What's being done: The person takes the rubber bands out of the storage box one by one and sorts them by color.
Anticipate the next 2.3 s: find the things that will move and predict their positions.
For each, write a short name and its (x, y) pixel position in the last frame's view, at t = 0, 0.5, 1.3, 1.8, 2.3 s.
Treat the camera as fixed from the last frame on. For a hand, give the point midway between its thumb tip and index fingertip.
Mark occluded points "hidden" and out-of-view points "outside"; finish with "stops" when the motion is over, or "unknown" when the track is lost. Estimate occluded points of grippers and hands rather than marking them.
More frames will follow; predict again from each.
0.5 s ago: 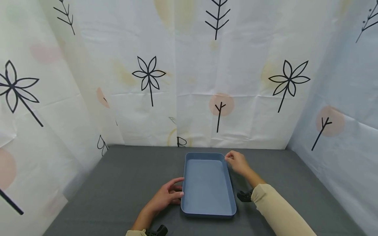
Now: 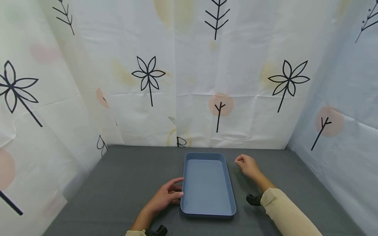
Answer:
yellow rubber band: (236, 165) (244, 168) (251, 171) stops
right hand: (236, 163) (245, 168) (254, 173) (259, 176) (260, 175)

